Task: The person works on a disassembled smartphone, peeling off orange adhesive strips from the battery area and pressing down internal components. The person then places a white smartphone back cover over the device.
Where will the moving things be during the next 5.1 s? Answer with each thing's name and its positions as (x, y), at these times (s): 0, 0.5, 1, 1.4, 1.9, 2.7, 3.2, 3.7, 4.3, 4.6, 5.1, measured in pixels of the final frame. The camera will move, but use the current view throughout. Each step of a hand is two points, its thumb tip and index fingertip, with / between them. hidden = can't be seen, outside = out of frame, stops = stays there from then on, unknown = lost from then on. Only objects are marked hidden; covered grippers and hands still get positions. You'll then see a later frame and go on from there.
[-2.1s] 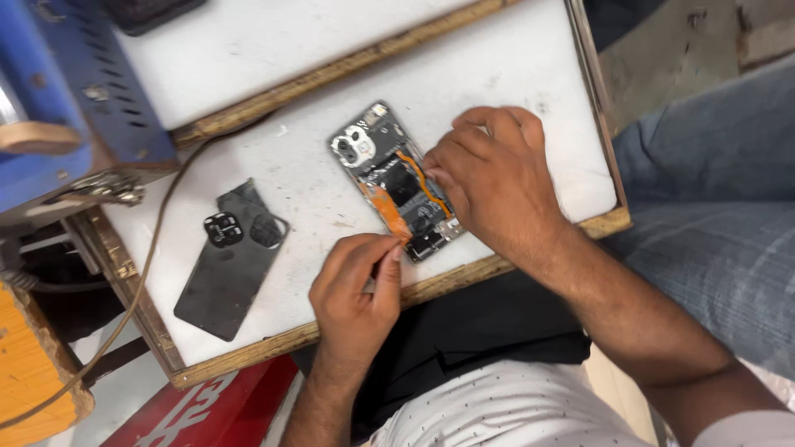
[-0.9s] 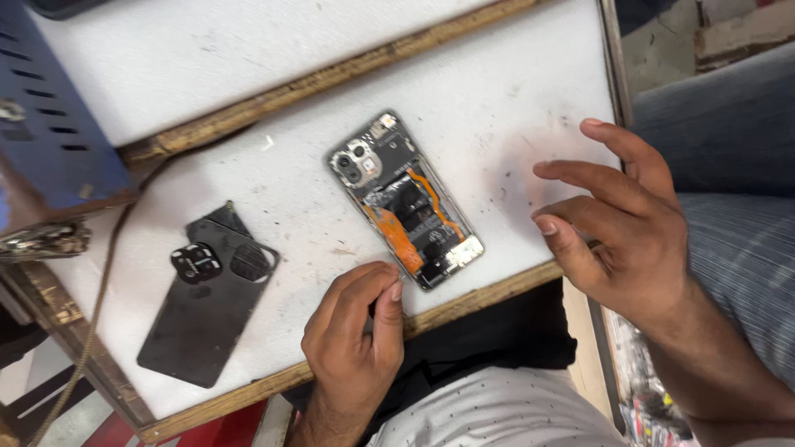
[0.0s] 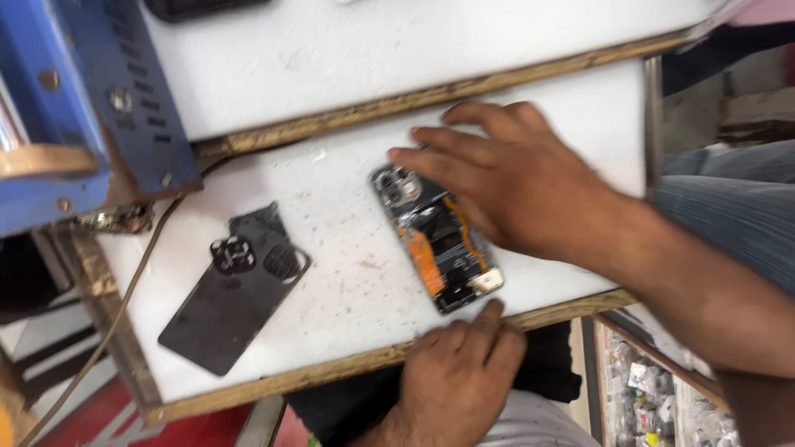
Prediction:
opened smartphone with orange strips: (436, 236) (477, 256) (458, 257) (445, 257) (447, 254) (446, 254) (446, 255) (448, 251) (448, 254) stops
left hand: (510, 345)/(501, 331) (406, 325)/(400, 323) (385, 299)/(376, 289) (436, 251)/(430, 236) (446, 232)/(441, 222) (443, 233)/(440, 222) (440, 233)/(438, 220) (437, 234)/(432, 220) (433, 235)/(430, 224) (436, 240)/(433, 226) (444, 243)/(439, 229)
right hand: (457, 189)/(407, 153) (565, 212)/(563, 165) (489, 317)/(502, 234) (467, 318)/(462, 245) stops

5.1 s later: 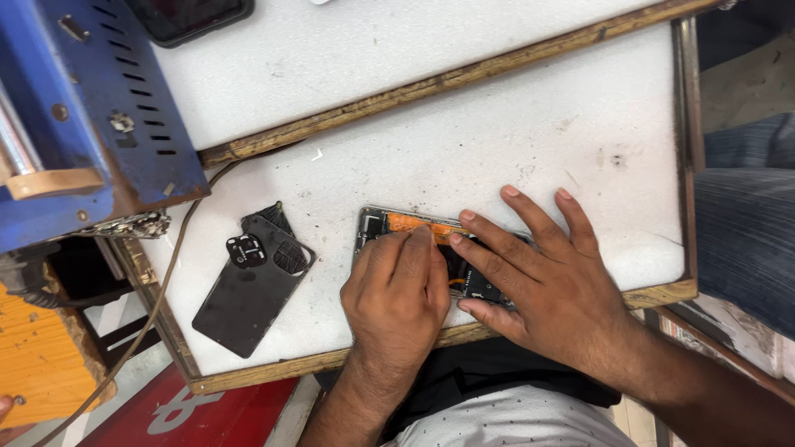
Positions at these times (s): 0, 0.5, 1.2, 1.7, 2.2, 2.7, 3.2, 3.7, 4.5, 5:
opened smartphone with orange strips: (446, 256) (448, 258) (449, 262) (434, 262) (421, 271) (416, 274) (412, 276) (412, 276) (430, 259) (437, 253)
small thin metal blade: hidden hidden hidden (352, 253) (332, 266) (313, 278) hidden hidden hidden hidden
left hand: (433, 242)/(426, 228) (427, 246)/(421, 235) (415, 247)/(415, 249) (353, 260)/(348, 254) (327, 283)/(326, 272) (315, 286)/(308, 263) (313, 286)/(312, 273) (314, 281)/(307, 273) (361, 239)/(354, 228) (364, 227)/(357, 219)
right hand: (466, 313)/(461, 241) (467, 316)/(461, 246) (466, 318)/(461, 246) (467, 313)/(456, 245) (429, 241)/(434, 222) (444, 241)/(431, 215) (412, 236)/(423, 211) (385, 226)/(390, 196) (407, 322)/(392, 255) (411, 318)/(399, 251)

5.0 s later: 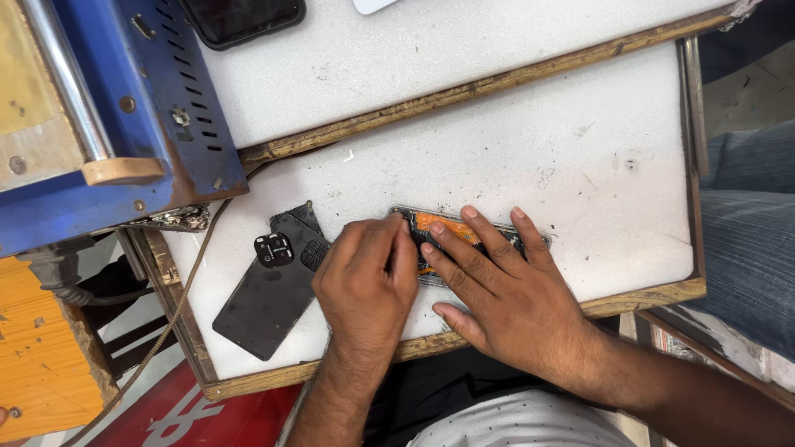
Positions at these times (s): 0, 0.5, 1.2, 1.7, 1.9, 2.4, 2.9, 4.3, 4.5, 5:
opened smartphone with orange strips: (466, 251) (467, 250) (465, 254) (464, 254) (466, 255) (468, 252) (468, 250) (467, 253) (465, 259) (445, 268)
left hand: (401, 224)/(395, 216) (401, 224)/(395, 216) (399, 226)/(394, 218) (405, 229)/(399, 223) (403, 227)/(397, 217) (403, 226)/(397, 221) (406, 226)/(400, 223) (403, 228)/(396, 227) (382, 237)/(378, 232) (432, 325)/(428, 314)
right hand: (439, 315)/(431, 249) (440, 315)/(430, 250) (441, 316)/(431, 252) (440, 316)/(431, 252) (439, 314)/(432, 252) (440, 315)/(431, 250) (442, 314)/(433, 252) (441, 318)/(432, 256) (442, 322)/(431, 259) (398, 232)/(390, 200)

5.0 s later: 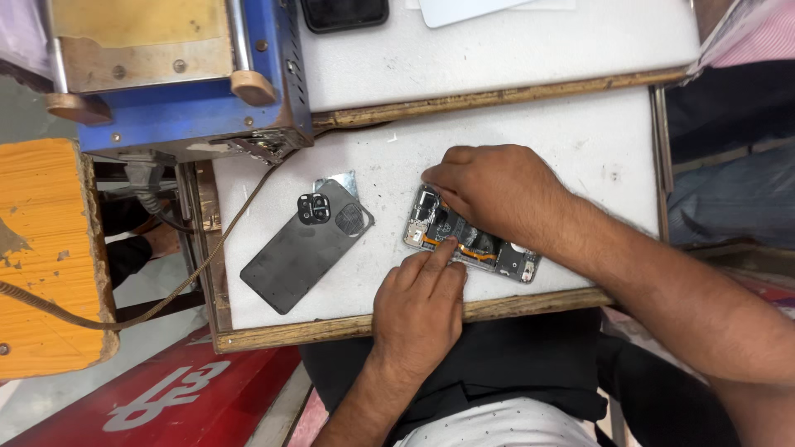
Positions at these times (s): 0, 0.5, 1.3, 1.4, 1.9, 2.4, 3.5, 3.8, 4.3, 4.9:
opened smartphone with orange strips: (473, 233) (478, 233) (478, 231) (478, 230) (477, 229) (475, 231) (476, 213) (487, 231) (487, 238) (495, 235)
left hand: (458, 282)/(458, 268) (458, 279)/(455, 267) (459, 276)/(455, 265) (459, 275)/(455, 264) (459, 274)/(455, 262) (459, 275)/(455, 262) (470, 240)/(443, 206) (477, 247)/(462, 209) (483, 253)/(465, 221) (494, 239)/(486, 206)
right hand: (438, 198)/(433, 175) (440, 197)/(431, 180) (436, 185)/(432, 174) (439, 190)/(433, 174) (436, 191)/(439, 176) (446, 188)/(456, 175) (517, 174)/(519, 143) (574, 185)/(558, 160) (552, 200)/(569, 185) (585, 251)/(590, 213)

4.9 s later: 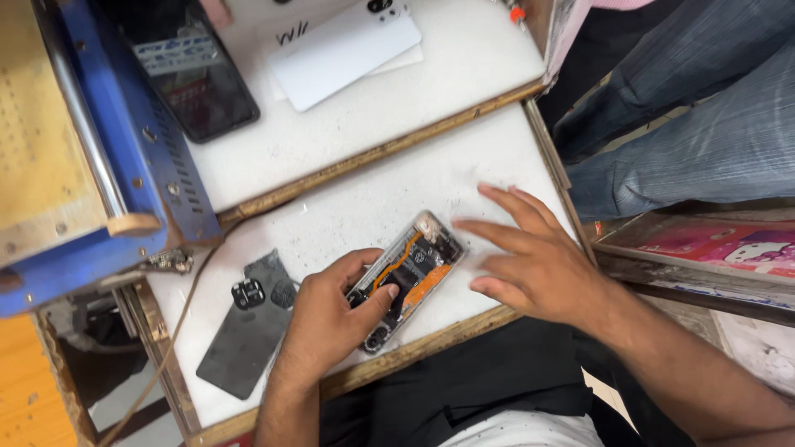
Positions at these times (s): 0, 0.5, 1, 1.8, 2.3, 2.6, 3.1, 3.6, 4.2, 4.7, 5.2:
opened smartphone with orange strips: (405, 282) (443, 366) (413, 275) (405, 265) (405, 260) (405, 260) (405, 260) (405, 260) hidden hidden hidden
white phone back cover with blue inner side: (345, 52) (345, 52) (345, 52) (345, 52) (351, 55) (350, 81) (314, 213) (395, 267) (412, 277) (412, 272) (416, 272)
left hand: (395, 292)/(387, 258) (397, 372)/(404, 333) (381, 310)/(375, 273) (407, 240)/(407, 222) (355, 91)/(342, 6) (363, 112)/(343, 31) (272, 212)/(341, 169) (414, 299)/(393, 250) (438, 300)/(418, 258) (431, 298)/(409, 246) (367, 340)/(316, 275)
right hand: (476, 282)/(467, 249) (556, 366)/(492, 319) (473, 329)/(461, 266) (503, 209)/(491, 215) (501, 206)/(483, 216) (497, 219)/(482, 225) (490, 222)/(476, 226) (497, 227)/(484, 214) (469, 247)/(465, 226) (454, 281)/(444, 227) (451, 281)/(445, 224)

